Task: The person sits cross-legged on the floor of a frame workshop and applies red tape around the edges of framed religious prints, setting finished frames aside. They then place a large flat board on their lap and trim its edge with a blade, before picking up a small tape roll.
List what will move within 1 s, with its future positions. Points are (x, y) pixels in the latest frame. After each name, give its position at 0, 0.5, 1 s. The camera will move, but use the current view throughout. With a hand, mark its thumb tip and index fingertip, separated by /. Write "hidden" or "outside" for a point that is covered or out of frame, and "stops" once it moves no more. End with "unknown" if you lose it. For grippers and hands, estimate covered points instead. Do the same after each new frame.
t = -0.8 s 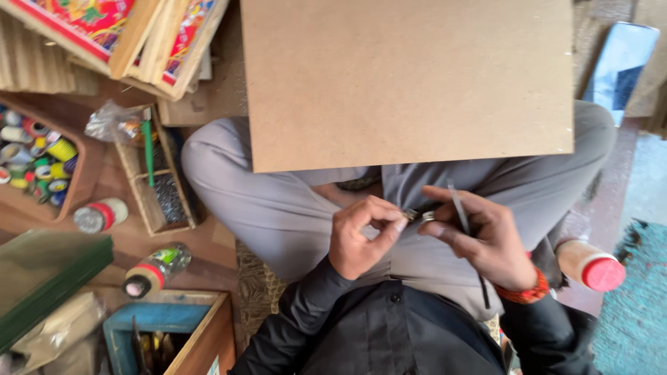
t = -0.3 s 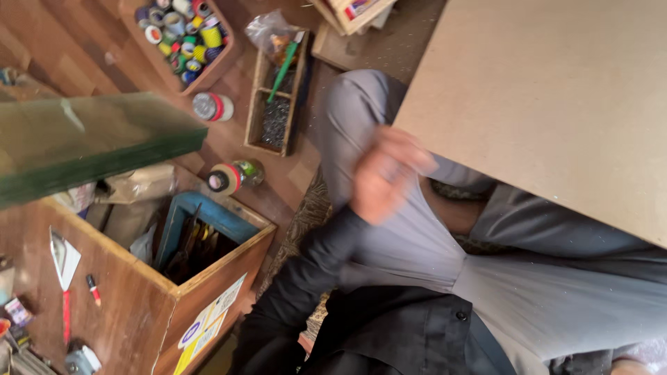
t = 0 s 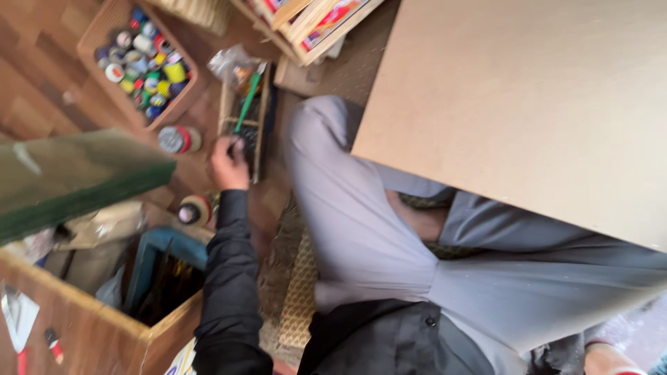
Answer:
large flat brown board: (526, 104) (526, 104) (553, 76)
left hand: (239, 140)/(237, 138) (271, 122)/(265, 110) (375, 105)/(360, 64)

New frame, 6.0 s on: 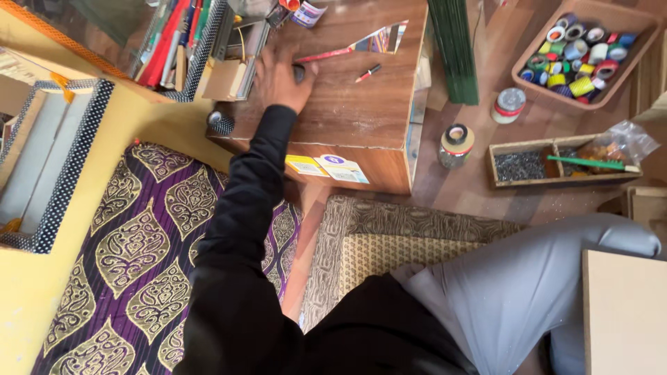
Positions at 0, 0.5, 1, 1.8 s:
large flat brown board: (627, 318) (627, 318) (654, 326) outside
small grey tape measure: (298, 73) hidden hidden outside
short red and black marker: (368, 73) (370, 67) (446, 173) outside
left hand: (318, 68)/(301, 46) (370, 73)/(365, 63) (486, 157)/(477, 161) outside

